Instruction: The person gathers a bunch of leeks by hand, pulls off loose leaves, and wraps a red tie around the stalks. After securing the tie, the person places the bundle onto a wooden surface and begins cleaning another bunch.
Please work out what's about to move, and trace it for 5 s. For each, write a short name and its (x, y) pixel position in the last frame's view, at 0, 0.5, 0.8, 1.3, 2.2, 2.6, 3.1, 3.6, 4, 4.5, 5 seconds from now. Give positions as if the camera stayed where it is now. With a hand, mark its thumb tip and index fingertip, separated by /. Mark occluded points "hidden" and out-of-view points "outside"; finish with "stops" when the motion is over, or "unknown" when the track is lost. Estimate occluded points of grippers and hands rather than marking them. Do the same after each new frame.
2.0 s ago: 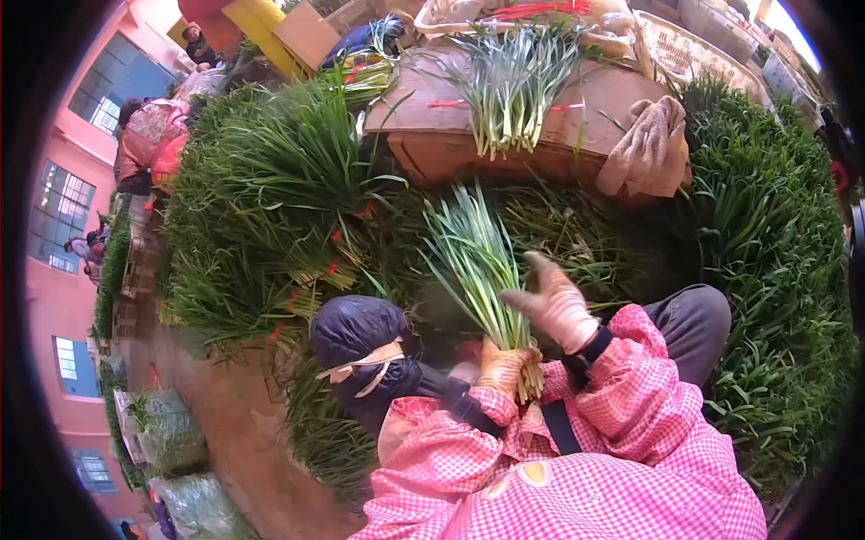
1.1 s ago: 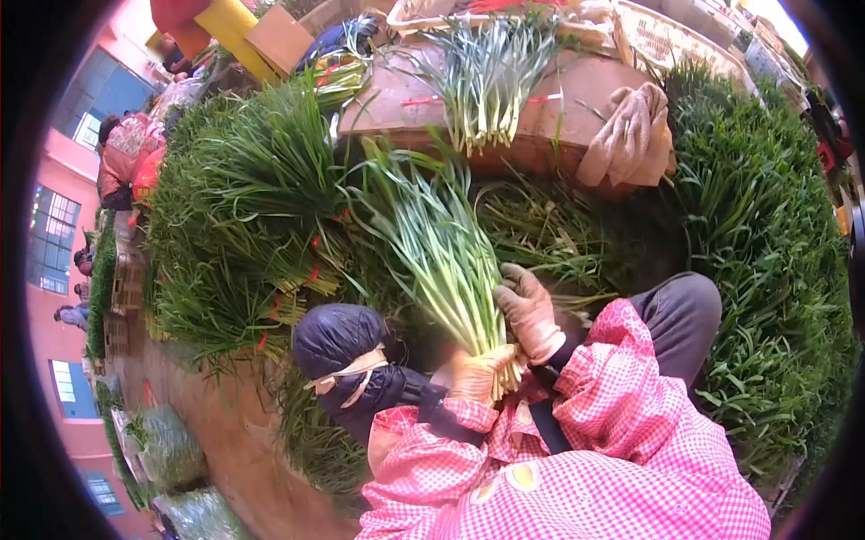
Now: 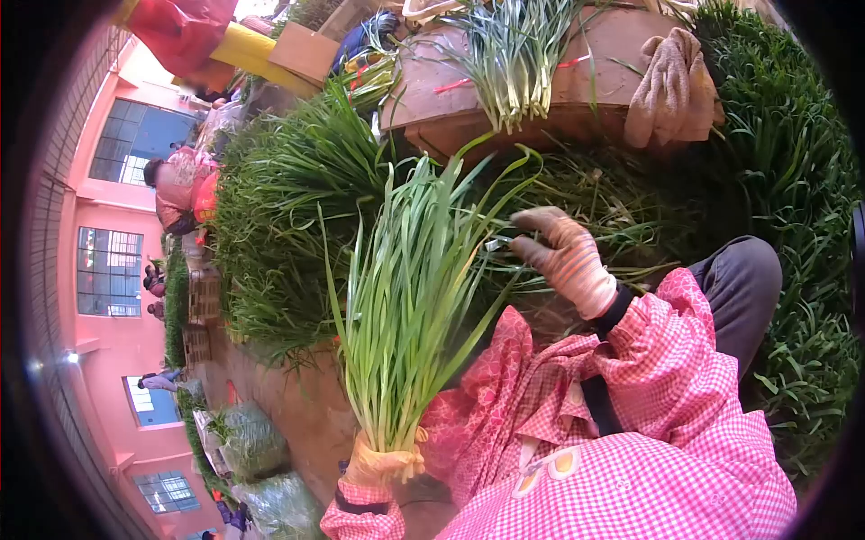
bunch of green leeks: (406, 310) (403, 327) (406, 325) (410, 331) (382, 357) (384, 349) (388, 344) (388, 353) (412, 352) (459, 360) (460, 368)
left hand: (413, 457)/(413, 425) (413, 456)/(419, 423) (416, 455)/(420, 423) (419, 454)/(420, 416) (399, 463)/(417, 418) (377, 441)/(423, 409) (403, 440)/(431, 407) (383, 476)/(404, 435) (423, 491)/(426, 448) (443, 500)/(440, 456) (444, 498)/(444, 466)
right hand: (516, 251)/(516, 225) (476, 310)/(462, 298) (467, 338)/(457, 322) (436, 400)/(432, 391) (463, 483)/(454, 474) (477, 490)/(468, 485) (462, 528)/(456, 527) (615, 283)/(608, 274) (435, 388)/(394, 347) (505, 388)/(486, 362) (438, 273)/(430, 270)

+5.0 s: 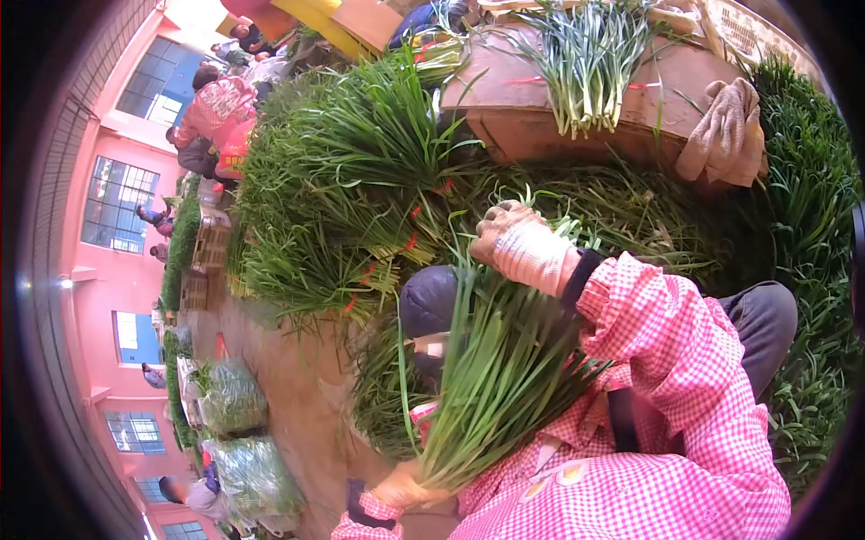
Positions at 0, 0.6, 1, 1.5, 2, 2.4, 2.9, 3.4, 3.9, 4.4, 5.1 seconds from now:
bunch of green leeks: (497, 358) (506, 353) (501, 343) (503, 339) (503, 361) (482, 367) (435, 292) (461, 222) (441, 120) outside (602, 41)
left hand: (449, 492)/(452, 458) (461, 482)/(460, 450) (449, 485)/(444, 454) (462, 482)/(455, 447) (466, 528)/(480, 480) (449, 534)/(481, 481) (438, 456)/(481, 377) (435, 430)/(483, 380) (487, 338)/(465, 265) (595, 16)/(600, 18) (608, 71)/(607, 76)
right hand: (494, 258)/(486, 253) (525, 341)/(485, 290) (571, 404)/(548, 355) (586, 392)/(584, 345) (655, 253)/(649, 212) (681, 242)/(668, 223) (635, 380)/(617, 339) (472, 348)/(453, 300) (454, 225)/(438, 147) outside (611, 52)/(621, 65)

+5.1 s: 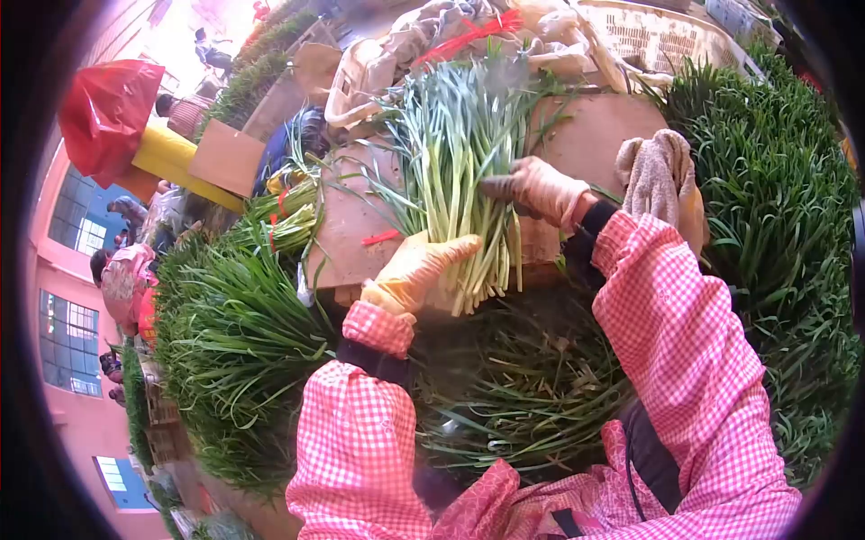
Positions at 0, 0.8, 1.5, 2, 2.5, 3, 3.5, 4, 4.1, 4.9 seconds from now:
bunch of green leeks: (459, 175) (457, 155) (440, 174) (430, 174) (428, 170) (428, 181) (427, 152) (420, 151) (420, 150) (434, 169)
left hand: (473, 236)/(477, 231) (512, 241)/(428, 205) (513, 246)/(445, 192) (514, 249)/(451, 192) (516, 248)/(453, 193) (520, 237)/(442, 195) (508, 240)/(429, 213) (509, 244)/(438, 197) stops
right hand: (477, 188)/(495, 194) (509, 198)/(521, 184) (435, 154)/(432, 142) (422, 117)/(425, 114) (384, 106)/(389, 102) (438, 170)/(430, 158) (450, 186)/(437, 154) (449, 183)/(438, 148) (451, 189)/(442, 154) (386, 157)/(353, 148)

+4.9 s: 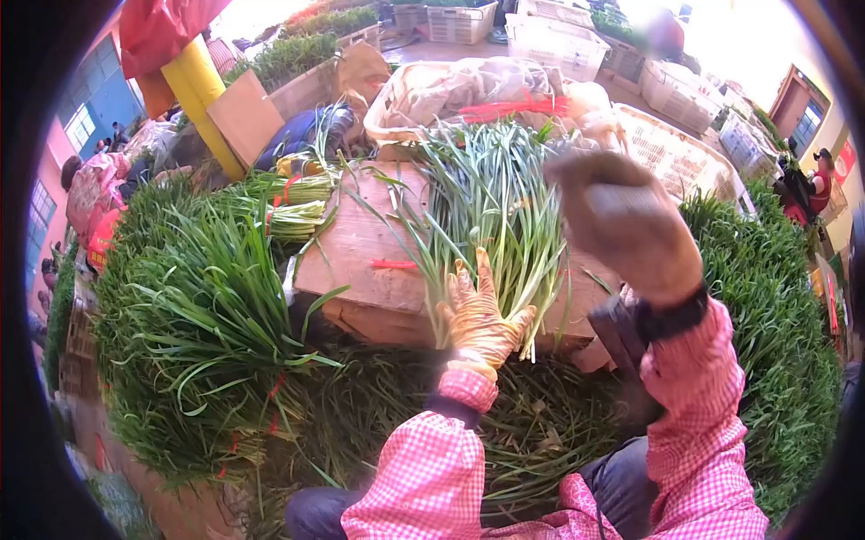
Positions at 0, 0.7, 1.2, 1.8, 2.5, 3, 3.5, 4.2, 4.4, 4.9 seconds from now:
bunch of green leeks: (493, 223) (481, 227) (482, 229) (480, 224) (510, 243) (536, 240) (527, 240) (520, 253) (522, 247) (524, 247)
left hand: (531, 313)/(478, 252) (535, 313)/(484, 252) (535, 316)/(496, 259) (535, 318)/(491, 257) (450, 295)/(454, 286) (540, 282)/(495, 206) (543, 283)/(488, 221) (518, 276)/(509, 227) (517, 277)/(507, 228) (501, 286)/(494, 223)
right hand: (593, 226)/(560, 201) (494, 181)/(497, 188) (473, 222)/(471, 219) (469, 159)/(457, 136) (565, 340)/(556, 337) (535, 341)/(544, 324) (519, 487)/(517, 474) (489, 467)/(490, 457) (516, 421)/(504, 406) (483, 456)/(484, 454)

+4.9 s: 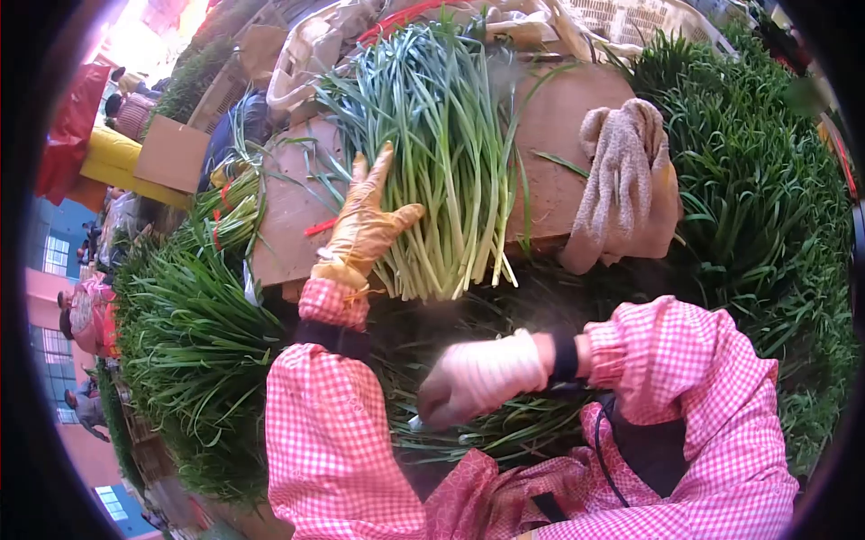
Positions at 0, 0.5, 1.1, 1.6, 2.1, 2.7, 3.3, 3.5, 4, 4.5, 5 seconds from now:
bunch of green leeks: (432, 155) (451, 152) (456, 140) (455, 146) (456, 143) (452, 151) (446, 155) stops
left hand: (419, 212)/(387, 144) (429, 183)/(396, 127) (502, 239)/(517, 225) (486, 227)/(501, 216) (487, 224)/(502, 210) (481, 219)/(499, 208) (483, 219)/(495, 205) (490, 225)/(502, 208) (487, 229)/(501, 207) (499, 279)/(508, 222) (492, 238)/(513, 211)
right hand: (437, 424)/(446, 417) (527, 214)/(534, 219) (489, 199)/(491, 208) (530, 272)/(544, 270) (498, 275)/(509, 273) (496, 245)/(498, 230) (513, 355)/(513, 352) (500, 247)/(496, 265) (488, 247)/(484, 264) (489, 240)/(485, 254) (508, 254)/(499, 269)

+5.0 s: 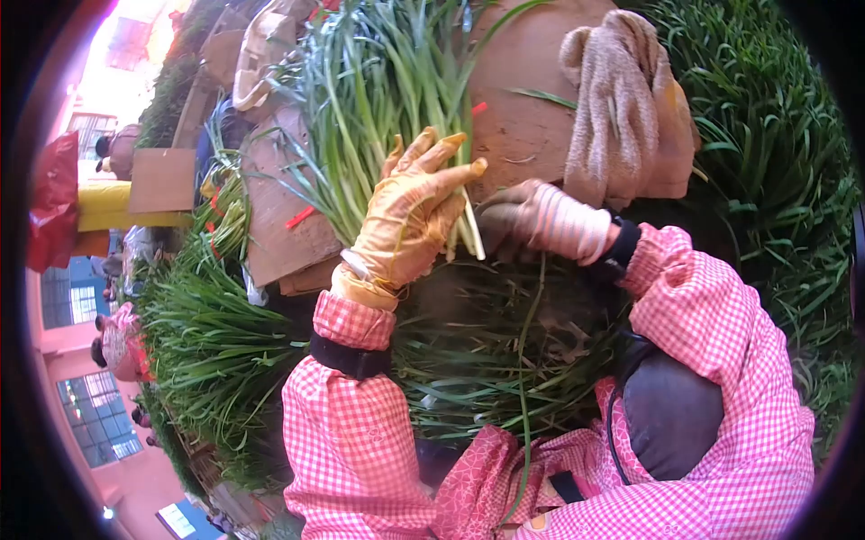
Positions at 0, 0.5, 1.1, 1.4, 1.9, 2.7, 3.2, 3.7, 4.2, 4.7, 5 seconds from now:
bunch of green leeks: (399, 115) (389, 129) stops
red tie: (300, 216) (300, 216) (300, 216) (309, 209) (306, 214) (315, 203) (298, 210) (291, 211) (294, 236) (297, 235) (310, 229)
left hand: (458, 201)/(477, 166) (300, 245)/(309, 240) (284, 221)/(294, 220) (285, 209)/(295, 207) (275, 228)/(291, 224) (291, 208)/(308, 210) (304, 206)/(317, 209) (322, 193)/(326, 195) (323, 212)/(321, 221) (316, 203)/(328, 200) (319, 202)/(337, 201)
right hand: (483, 217)/(478, 234) (425, 154)/(449, 166) (468, 125)/(480, 144) (477, 112)/(488, 102) (477, 116)/(474, 112) (482, 121)/(476, 118) (482, 119)/(477, 117) (488, 118)/(481, 116) (490, 130)/(490, 133) (481, 132)/(469, 116) (457, 134)/(450, 125)

